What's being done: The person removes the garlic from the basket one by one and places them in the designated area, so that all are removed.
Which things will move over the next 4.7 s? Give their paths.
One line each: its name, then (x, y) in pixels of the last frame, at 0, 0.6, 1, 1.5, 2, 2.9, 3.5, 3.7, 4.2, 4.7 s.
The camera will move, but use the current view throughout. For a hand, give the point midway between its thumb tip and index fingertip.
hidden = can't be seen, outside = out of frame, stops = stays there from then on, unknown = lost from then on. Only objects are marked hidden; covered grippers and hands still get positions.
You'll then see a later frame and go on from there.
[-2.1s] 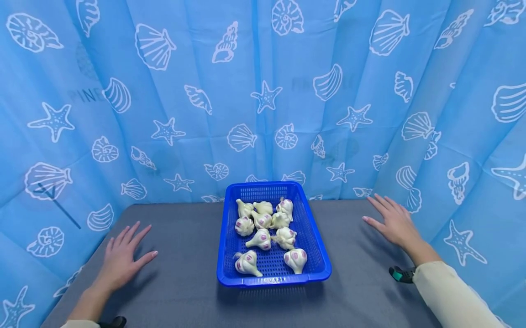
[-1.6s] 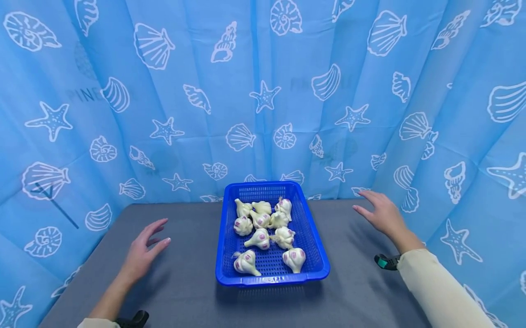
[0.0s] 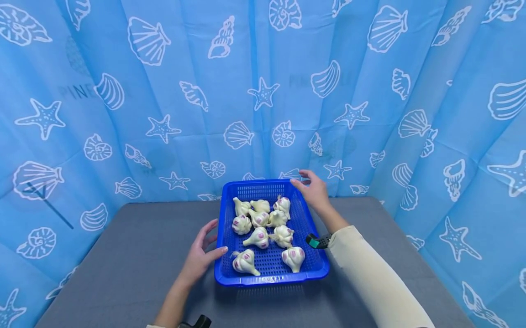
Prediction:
white garlic bulb with purple marks: (278, 218) (278, 218) (278, 218) (272, 220) (273, 219) (279, 211) (281, 200) (284, 196) (296, 191) (313, 188)
right hand: (300, 176) (279, 194) (274, 209) (274, 218) (275, 215) (280, 206) (286, 196) (292, 194) (308, 190) (325, 190)

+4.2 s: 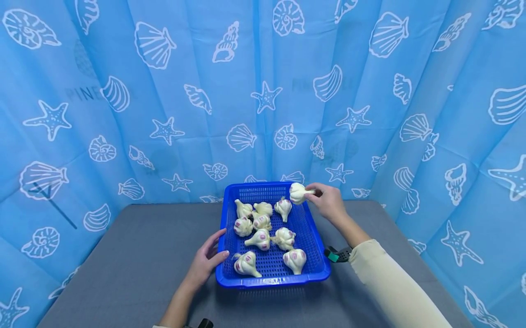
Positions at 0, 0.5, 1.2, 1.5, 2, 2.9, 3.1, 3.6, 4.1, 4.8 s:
white garlic bulb with purple marks: (298, 193) (315, 190) (320, 209) stops
right hand: (310, 193) (327, 192) (333, 211) (334, 216) (335, 218) (333, 202) (330, 195) (316, 181) (301, 176) (285, 186)

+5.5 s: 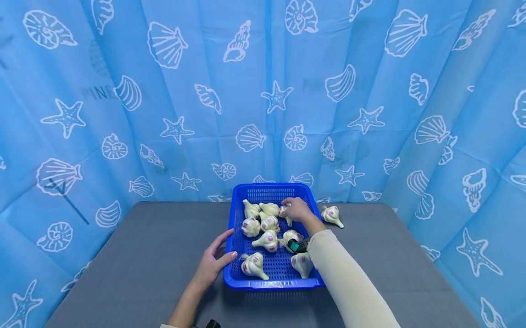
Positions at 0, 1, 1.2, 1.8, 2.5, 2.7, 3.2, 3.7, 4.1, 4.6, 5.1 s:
white garlic bulb with purple marks: (286, 211) (286, 217) (286, 216) (290, 212) (309, 200) (317, 196) (337, 195) (351, 200) (356, 208) (356, 213) (356, 216)
right hand: (286, 209) (289, 217) (289, 214) (294, 209) (314, 198) (322, 195) (343, 192) (358, 199) (364, 207) (364, 213) (364, 216)

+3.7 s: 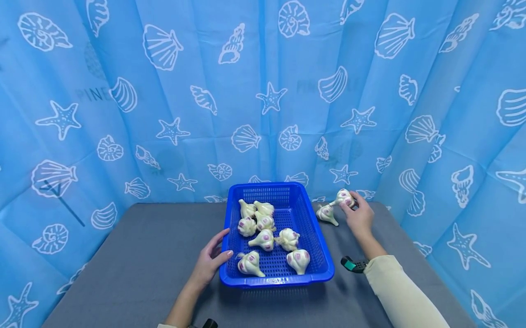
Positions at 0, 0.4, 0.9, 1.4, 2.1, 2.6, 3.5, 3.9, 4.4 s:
white garlic bulb with purple marks: (344, 198) (349, 206) (349, 210) stops
right hand: (352, 198) (358, 205) (358, 211) (358, 214) (363, 213) (363, 196) (323, 178) (305, 181) (286, 191)

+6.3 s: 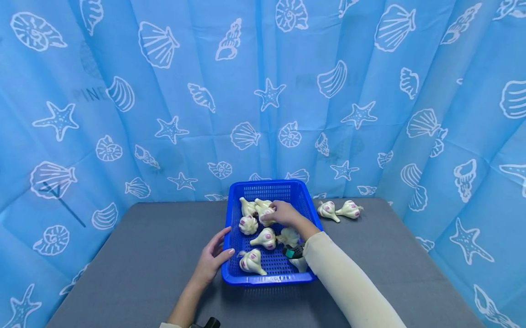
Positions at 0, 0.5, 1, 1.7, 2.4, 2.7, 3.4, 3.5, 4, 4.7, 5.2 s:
white garlic bulb with purple marks: (266, 216) (272, 203) (283, 189) (308, 179) (327, 196) (331, 207) (335, 222) stops
right hand: (270, 214) (278, 201) (293, 187) (317, 181) (335, 194) (340, 204) (343, 220) (343, 221) (342, 222) (341, 221) (342, 205)

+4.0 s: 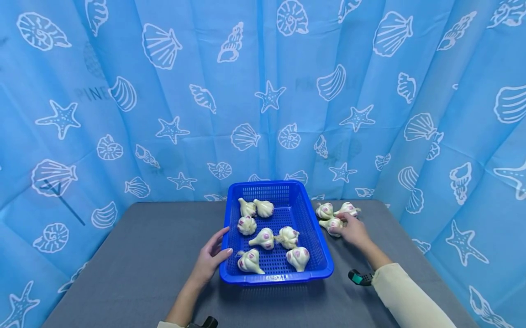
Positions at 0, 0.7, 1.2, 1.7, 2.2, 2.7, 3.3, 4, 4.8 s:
right hand: (340, 223) (339, 222) (340, 206) (323, 187) (305, 180) (288, 188) (271, 209) (266, 228) (268, 230)

